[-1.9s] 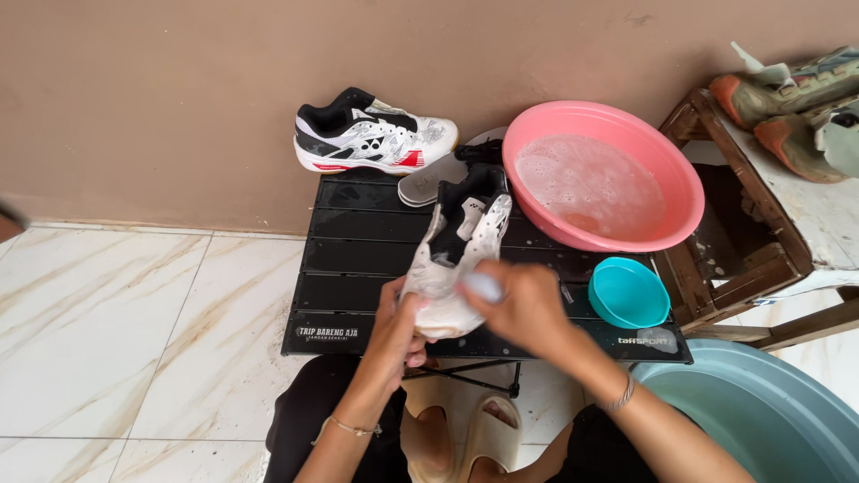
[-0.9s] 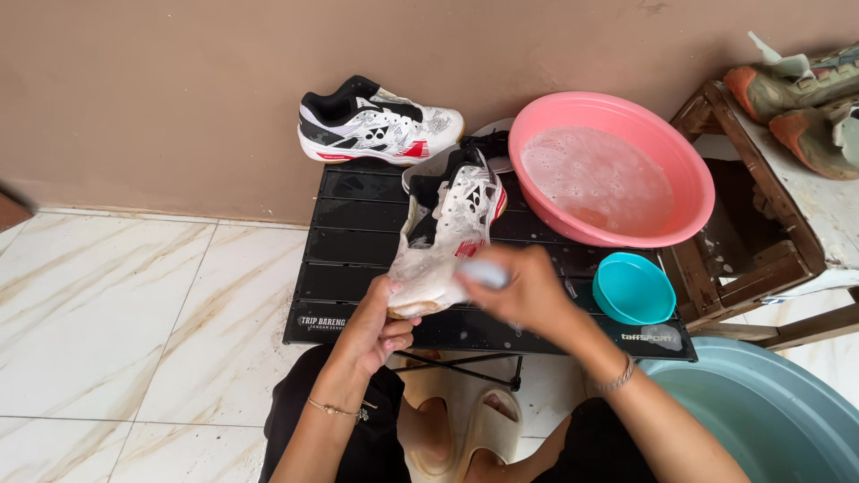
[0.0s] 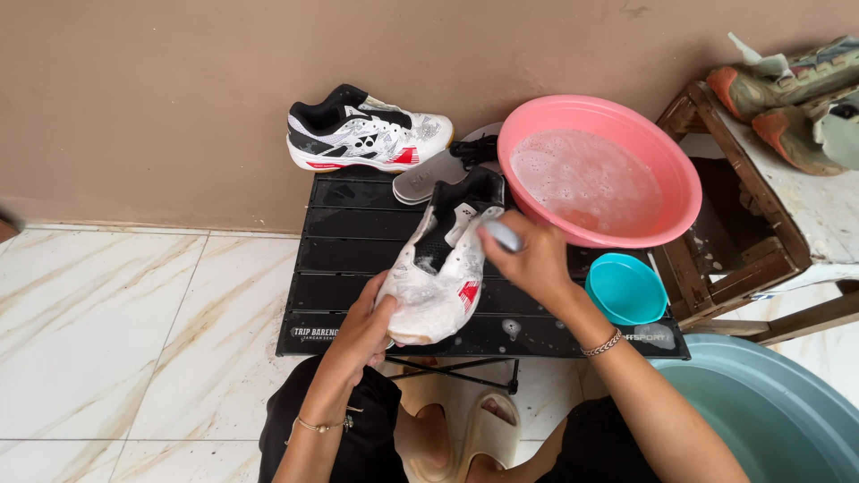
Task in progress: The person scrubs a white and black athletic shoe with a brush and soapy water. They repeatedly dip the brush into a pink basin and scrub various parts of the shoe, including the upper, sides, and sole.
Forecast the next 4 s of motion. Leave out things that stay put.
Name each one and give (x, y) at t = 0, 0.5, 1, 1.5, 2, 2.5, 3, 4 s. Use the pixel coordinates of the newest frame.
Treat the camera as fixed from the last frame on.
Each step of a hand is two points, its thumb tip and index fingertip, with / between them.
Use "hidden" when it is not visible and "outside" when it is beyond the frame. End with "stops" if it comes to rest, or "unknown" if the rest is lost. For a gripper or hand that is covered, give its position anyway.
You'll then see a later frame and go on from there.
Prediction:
white and black athletic shoe: (440, 262) (433, 256) (424, 254) (445, 280) (438, 264) (434, 248) (437, 252) (440, 271)
scrub brush: (501, 236) (495, 236) (505, 235) (471, 295) (487, 260) (447, 274) (453, 278) (479, 244)
left hand: (394, 298)/(393, 278) (382, 297)/(364, 278) (455, 249)/(454, 246) (454, 250)/(461, 247) (436, 226)/(438, 227) (425, 214)/(430, 217) (431, 221)/(440, 225) (446, 226)/(450, 223)
right hand: (481, 235)/(487, 235) (483, 235)/(494, 232) (486, 233)/(497, 230) (451, 309)/(467, 288) (465, 261)/(479, 251) (427, 277)/(436, 274) (431, 286)/(442, 281) (461, 248)/(475, 239)

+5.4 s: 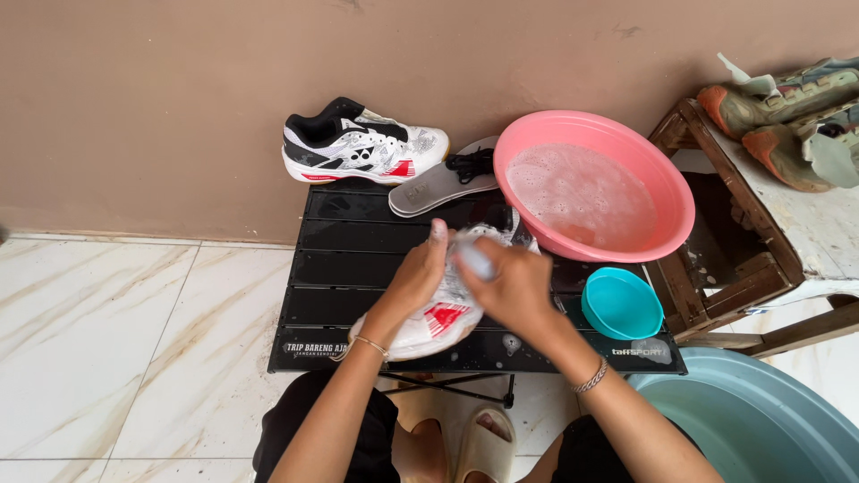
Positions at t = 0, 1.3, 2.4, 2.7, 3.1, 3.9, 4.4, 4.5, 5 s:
white and black athletic shoe: (440, 293) (435, 287) (438, 274) stops
scrub brush: (472, 259) (474, 263) (449, 309) (496, 268) (502, 257) (516, 241) (475, 283) (469, 301) (493, 245)
left hand: (439, 214)/(467, 237) (455, 240)/(456, 232) (442, 225)/(437, 223) (444, 223)/(441, 222) (440, 225)/(439, 223) (438, 225)/(442, 225) (436, 221)/(441, 221) (436, 224)/(441, 222) (441, 226)/(444, 226)
right hand: (457, 264)/(468, 255) (453, 269)/(461, 262) (432, 317)/(442, 312) (476, 281)/(487, 271) (491, 266)/(499, 255) (507, 246)/(524, 242) (454, 291)/(462, 278) (447, 310)/(448, 303) (478, 250)/(485, 239)

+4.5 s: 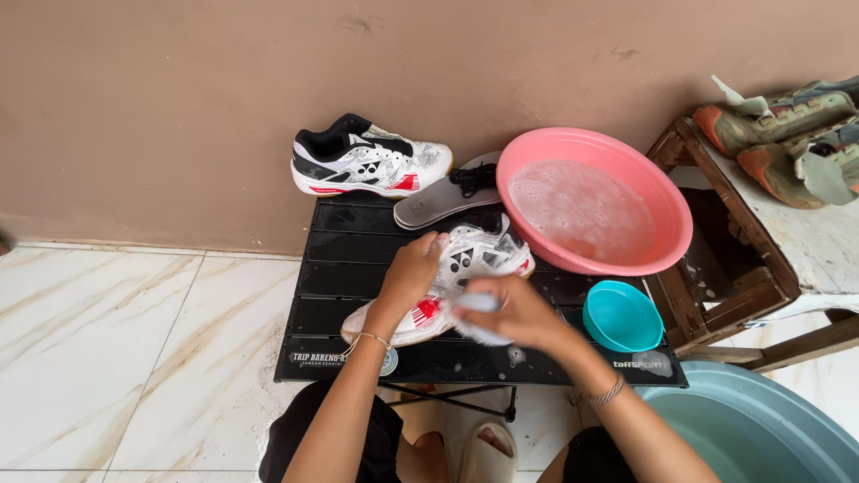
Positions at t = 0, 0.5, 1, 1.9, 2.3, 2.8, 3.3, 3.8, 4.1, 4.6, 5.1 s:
white and black athletic shoe: (439, 284) (438, 288) (443, 296) (421, 274) (423, 288) (419, 282) (406, 295) (403, 297) stops
scrub brush: (475, 313) (498, 257) (474, 274) (528, 245) (591, 230) (521, 248) (513, 269) (515, 266) (527, 276) (511, 272) (499, 292)
left hand: (443, 237)/(447, 235) (448, 239)/(449, 239) (462, 245)/(466, 241) (421, 233)/(422, 236) (482, 257)/(460, 213) (496, 308)/(479, 229) (453, 309)/(477, 252) (447, 324)/(475, 260) stops
right hand: (453, 320)/(454, 314) (483, 263)/(490, 252) (460, 281)/(471, 270) (515, 246)/(527, 241) (578, 232)/(588, 226) (503, 248)/(513, 244) (491, 274)/(502, 270) (500, 267)/(513, 267) (520, 281)/(525, 278) (496, 289)/(501, 286) (485, 321)/(502, 328)

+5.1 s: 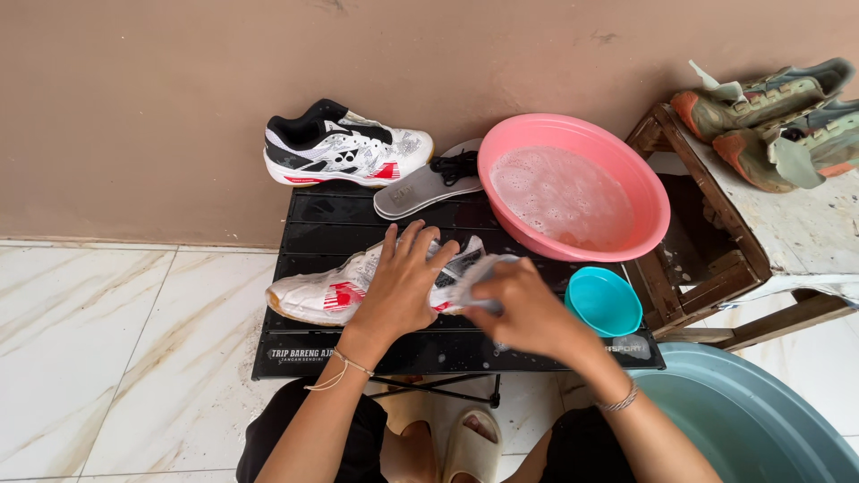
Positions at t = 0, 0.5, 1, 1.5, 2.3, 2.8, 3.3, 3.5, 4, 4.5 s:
scrub brush: (481, 282) (495, 277) (460, 310) (496, 293) (498, 255) (484, 267) (508, 251) (473, 256) (496, 255) (466, 271)
left hand: (425, 311)/(453, 249) (426, 309)/(454, 247) (422, 302)/(455, 246) (425, 305)/(449, 245) (430, 313)/(454, 252) (434, 316)/(460, 256) (452, 321)/(444, 238) (439, 317)/(428, 231) (432, 320)/(430, 252) (432, 321)/(430, 255)
right hand: (466, 311)/(484, 318) (488, 288)/(496, 286) (444, 333)/(459, 338) (493, 302)/(501, 300) (483, 256)/(501, 265) (469, 265)/(493, 280) (494, 254)/(506, 262) (454, 277)/(479, 292) (486, 271)/(502, 279) (445, 306)/(468, 316)

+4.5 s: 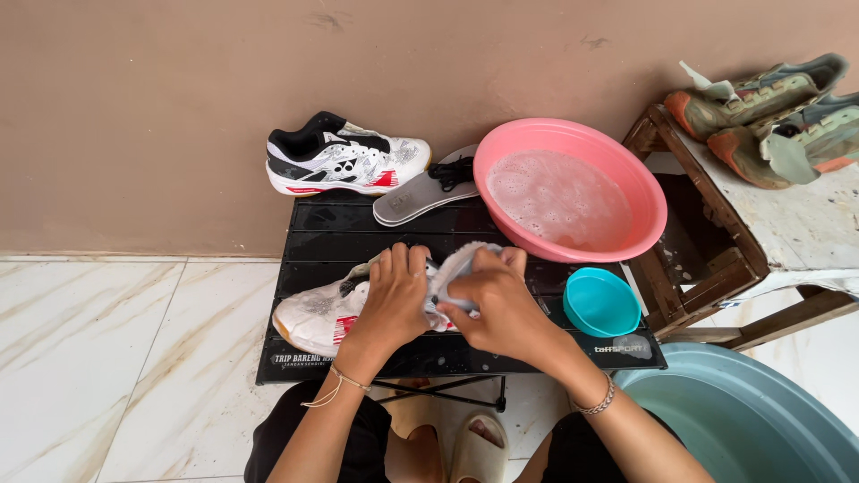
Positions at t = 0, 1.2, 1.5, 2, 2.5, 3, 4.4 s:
scrub brush: (460, 275) (493, 248) (500, 243) (463, 271) (488, 255) (457, 284) (498, 248)
right hand: (441, 310)/(463, 319) (478, 269)/(489, 267) (486, 262)/(503, 270) (445, 300)/(470, 307) (474, 274)/(489, 274) (441, 313)/(457, 314) (487, 251)/(504, 260)

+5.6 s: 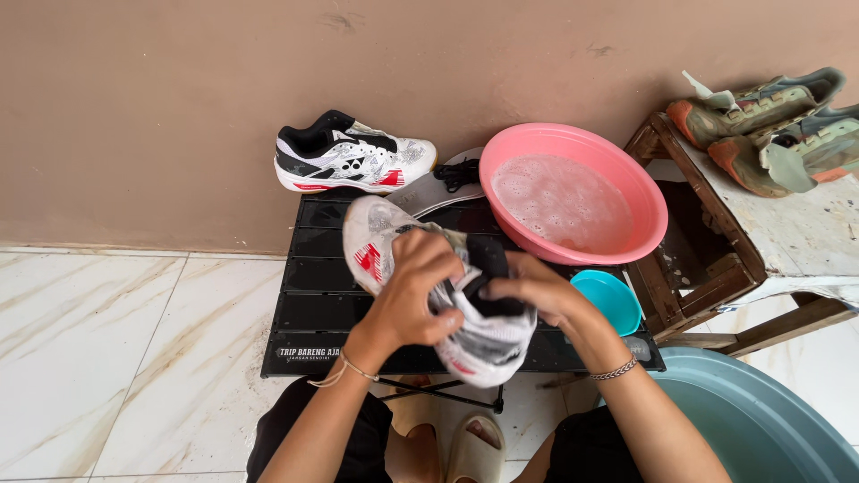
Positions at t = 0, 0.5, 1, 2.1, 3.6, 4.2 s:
white and black athletic shoe: (440, 288) (447, 276) (430, 270) (434, 273) (441, 283) (423, 252)
scrub brush: (521, 279) (497, 271) (437, 322) (434, 296) (566, 211) (460, 267)
left hand: (457, 315)/(448, 288) (456, 338)/(459, 300) (424, 341)/(416, 319) (397, 317)/(389, 301) (419, 317)/(409, 292) (377, 272)/(374, 265)
right hand: (472, 293)/(472, 278) (468, 273)/(484, 267) (431, 343)/(438, 347) (423, 346)/(437, 348) (557, 214)/(569, 209) (453, 283)/(457, 274)

